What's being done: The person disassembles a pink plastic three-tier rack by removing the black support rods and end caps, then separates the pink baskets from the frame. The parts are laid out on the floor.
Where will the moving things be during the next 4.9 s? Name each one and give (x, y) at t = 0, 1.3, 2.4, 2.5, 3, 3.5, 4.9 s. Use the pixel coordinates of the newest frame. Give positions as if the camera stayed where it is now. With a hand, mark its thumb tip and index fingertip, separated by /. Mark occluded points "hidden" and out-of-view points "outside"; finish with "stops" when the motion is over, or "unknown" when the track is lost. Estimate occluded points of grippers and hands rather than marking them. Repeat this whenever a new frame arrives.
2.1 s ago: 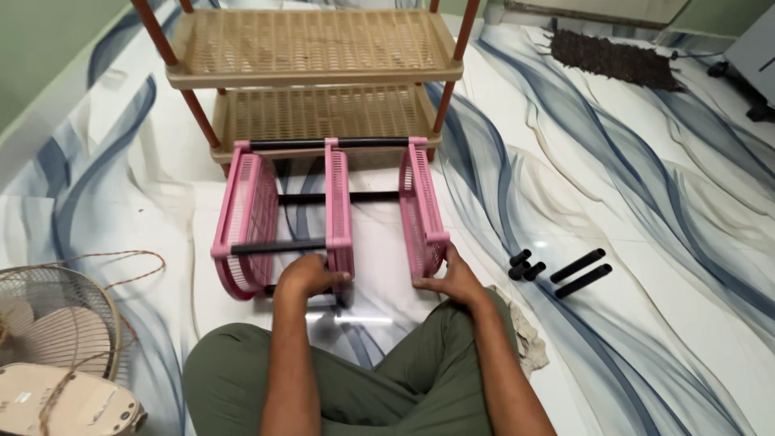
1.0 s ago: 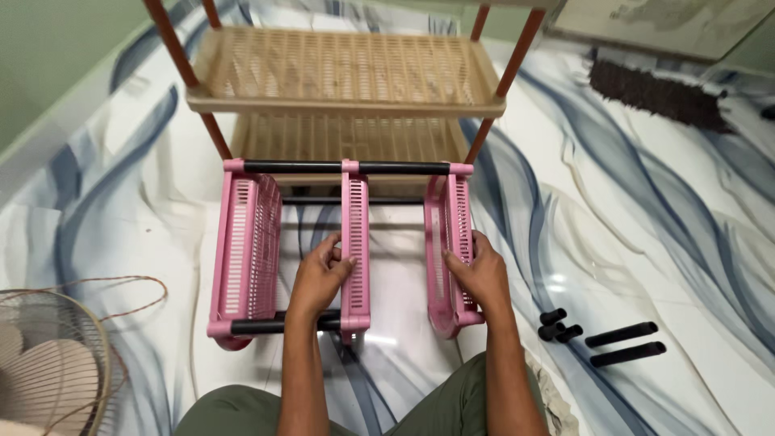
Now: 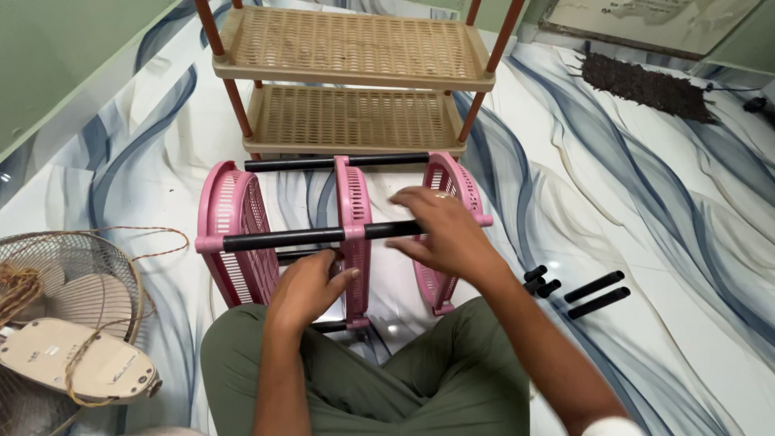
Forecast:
pink plastic basket: (451, 212) (454, 206) (469, 208) (468, 209) (463, 212) (471, 224) (471, 224)
pink plastic basket: (236, 239) (237, 234) (254, 245) stops
black support rod: (412, 228) (430, 251) (466, 255) (469, 260) (472, 297) (455, 290) (627, 328)
black support rod: (291, 163) (294, 160) (306, 171) stops
black support rod: (283, 239) (279, 265) (309, 279) stops
black support rod: (300, 256) (305, 229) (323, 234) stops
left hand: (358, 272)/(339, 260) (368, 266)/(360, 221) (479, 264)/(467, 246) (483, 265)/(470, 245) (464, 263)/(472, 252) (451, 256)/(444, 237) (589, 341)/(575, 323)
right hand: (392, 246)/(398, 203) (405, 267)/(399, 241) (475, 239)/(489, 233) (472, 240)/(489, 232) (466, 262)/(500, 229) (451, 319)/(465, 295) (602, 331)/(621, 330)

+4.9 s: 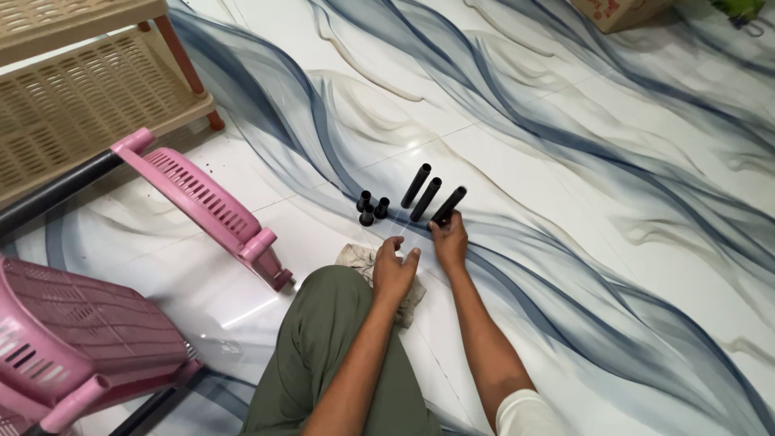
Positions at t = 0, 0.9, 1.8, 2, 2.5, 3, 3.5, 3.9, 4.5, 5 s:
pink plastic basket: (206, 212) (206, 212) (206, 212) (206, 212) (183, 245) (173, 226) (80, 254) (150, 237) (72, 168) (190, 188)
pink plastic basket: (85, 339) (85, 339) (85, 339) (85, 339) (62, 338) (62, 291) (85, 301) (86, 286) (73, 291) (44, 317)
black support rod: (448, 206) (440, 198) (432, 208) stops
black support rod: (58, 191) (58, 191) (58, 191) (58, 191) (0, 213) (85, 250) (87, 346) (159, 314) (146, 307) (197, 263)
black support rod: outside outside outside outside outside outside outside (21, 418) (22, 428) outside
black support rod: outside outside outside outside (124, 429) (9, 321) (10, 314) (23, 298) (7, 315) outside
left hand: (416, 251)/(399, 238) (413, 249)/(403, 242) (298, 412)/(288, 339) (149, 405)/(142, 363) outside (21, 351)/(30, 331) (13, 360)/(62, 328) (53, 358)/(91, 361) (51, 362)/(86, 361) (19, 378)/(49, 372)
right hand: (430, 223)/(444, 213) (427, 220)/(437, 204) (306, 319)/(278, 295) (217, 400)/(179, 394) (126, 246)/(172, 207) (197, 308)/(220, 247) (103, 373)/(72, 318) (142, 364)/(155, 349) (112, 328)/(109, 322) (182, 291)/(167, 295)

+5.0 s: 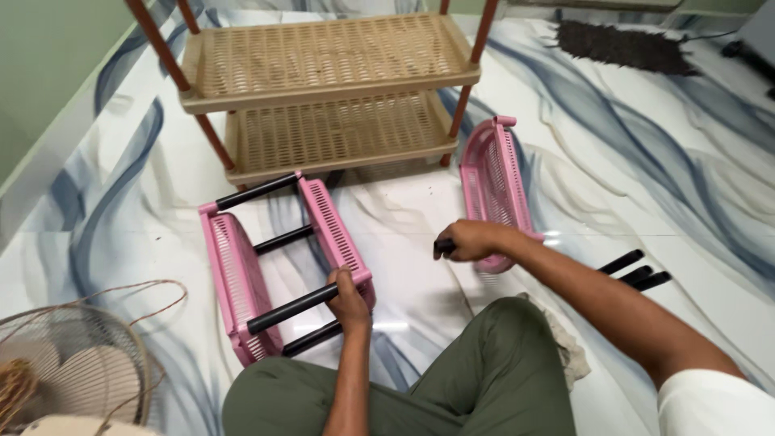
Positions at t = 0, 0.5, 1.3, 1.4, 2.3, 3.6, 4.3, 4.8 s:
pink plastic basket: (494, 191) (460, 240) (434, 252) (430, 249) (435, 250) (423, 252) stops
pink plastic basket: (240, 286) (249, 272) (233, 279) stops
black support rod: (466, 243) (488, 224) (484, 225) (488, 225) (513, 231) (504, 235) (662, 320) (641, 297)
black support rod: (294, 308) (309, 294) (285, 305) stops
black support rod: (257, 190) (272, 182) (264, 185) stops
left hand: (342, 268)/(354, 273) (395, 283)/(371, 304) (462, 294)/(460, 276) (472, 304)/(461, 281) (484, 294)/(468, 281) (481, 227)/(483, 225) (625, 331)/(611, 303) (614, 304)/(600, 296)
right hand: (449, 258)/(435, 257) (452, 215)/(453, 210) (478, 204)/(469, 206) (480, 205)/(468, 212) (528, 196)/(498, 210) (533, 242)/(530, 235) (626, 324)/(639, 324) (611, 305)/(624, 303)

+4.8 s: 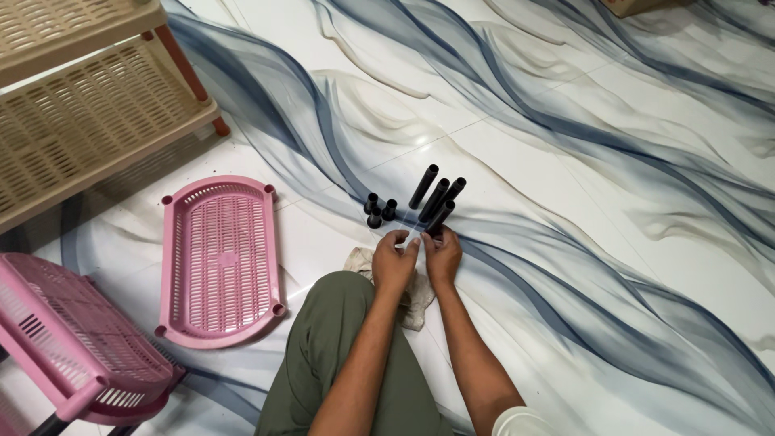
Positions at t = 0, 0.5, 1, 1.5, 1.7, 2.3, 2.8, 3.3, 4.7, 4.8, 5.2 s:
pink plastic basket: (222, 260) (222, 260) (222, 260) (222, 260) (222, 260) (222, 260) (222, 260) (224, 255) (311, 146) (319, 147) (328, 144)
left hand: (416, 240)/(405, 234) (409, 236)/(403, 233) (409, 237)/(404, 234) (410, 237)/(405, 235) (410, 237)/(406, 235) (407, 231)/(406, 230) (239, 243)/(265, 217) (201, 314)/(188, 324) (276, 203)/(275, 202) (283, 198)/(276, 195) (294, 185)/(274, 179)
right hand: (424, 233)/(435, 226) (427, 230)/(438, 224) (429, 234)/(439, 225) (444, 228)/(449, 214) (443, 229)/(448, 215) (460, 241)/(461, 240) (263, 249)/(266, 209) (249, 265)/(277, 264) (319, 176)/(317, 178) (322, 181)/(322, 178) (322, 183)/(331, 170)

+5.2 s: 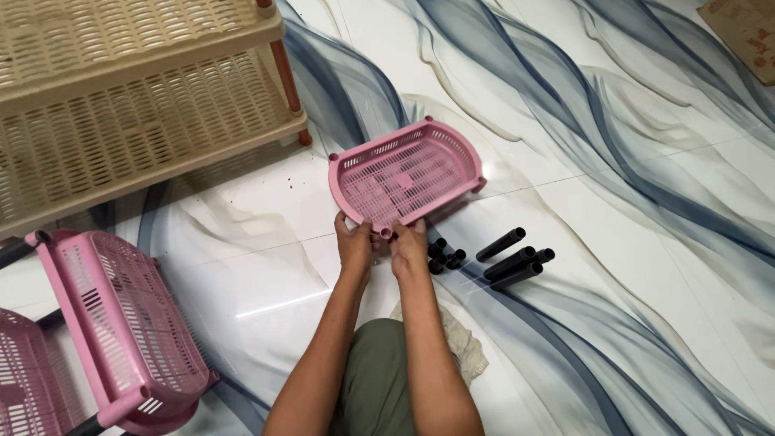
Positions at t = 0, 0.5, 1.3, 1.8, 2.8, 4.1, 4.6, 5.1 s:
pink plastic basket: (127, 327) (127, 327) (127, 327) (137, 291) (164, 272) (165, 271) (167, 279) (167, 279)
black support rod: (82, 428) (82, 428) (82, 428) (106, 404) (149, 382) (119, 394) (102, 385) (192, 302)
left hand: (369, 222)/(349, 210) (340, 226)/(335, 224) outside (89, 430)/(80, 419) (160, 383)/(135, 382) (93, 419)/(91, 393) outside/(9, 395) (168, 365)/(150, 334)
right hand: (396, 222)/(407, 208) (392, 199)/(408, 180) (211, 354)/(214, 300) (133, 425)/(140, 339) (172, 366)/(175, 307) (149, 384)/(186, 313) outside/(104, 404) (200, 364)/(190, 329)

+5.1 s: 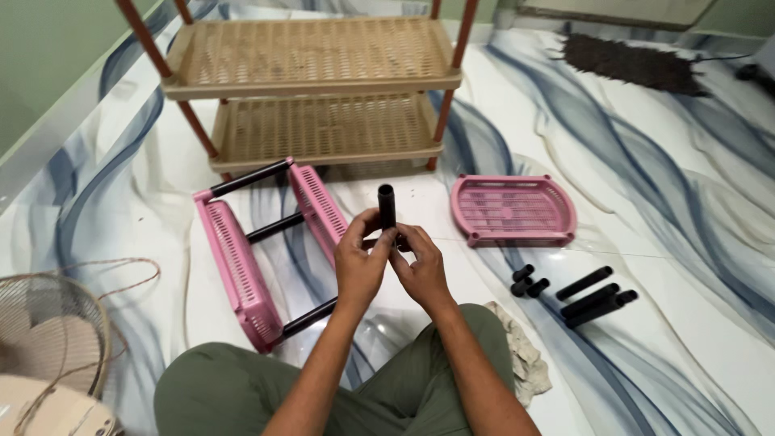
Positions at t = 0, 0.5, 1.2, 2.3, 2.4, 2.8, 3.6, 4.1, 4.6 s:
pink plastic basket: (318, 212) (318, 212) (318, 212) (318, 212) (318, 212) (318, 212) (335, 227) (379, 233) (396, 212)
pink plastic basket: (239, 269) (239, 269) (239, 269) (239, 269) (239, 269) (239, 269) (244, 267) (284, 262) (309, 238)
black support rod: (387, 216) (610, 331) (625, 329) (613, 317) stops
black support rod: (310, 317) (310, 317) (310, 317) (310, 317) (310, 317) (310, 317) (322, 314) (350, 315) (355, 295)
black support rod: (275, 226) (275, 226) (275, 226) (275, 226) (275, 226) (275, 226) (278, 228) (332, 264) (356, 283)
black support rod: (249, 178) (249, 178) (249, 178) (249, 178) (249, 178) (249, 178) (256, 177) (305, 185) (341, 203)
left hand: (390, 231)/(384, 212) (598, 346)/(592, 322) (574, 334)/(572, 328) (574, 332)/(574, 331) (569, 327)/(568, 327) (506, 268)/(532, 263) (268, 280)/(210, 250) (275, 259)/(241, 213) (291, 240)/(295, 234)
right hand: (389, 250)/(394, 224) (591, 351)/(603, 332) (599, 333)/(620, 330) (596, 343)/(621, 337) (610, 350)/(613, 353) (499, 298)/(505, 262) (351, 311)/(371, 264) (380, 257)/(404, 252) (337, 267)/(351, 230)

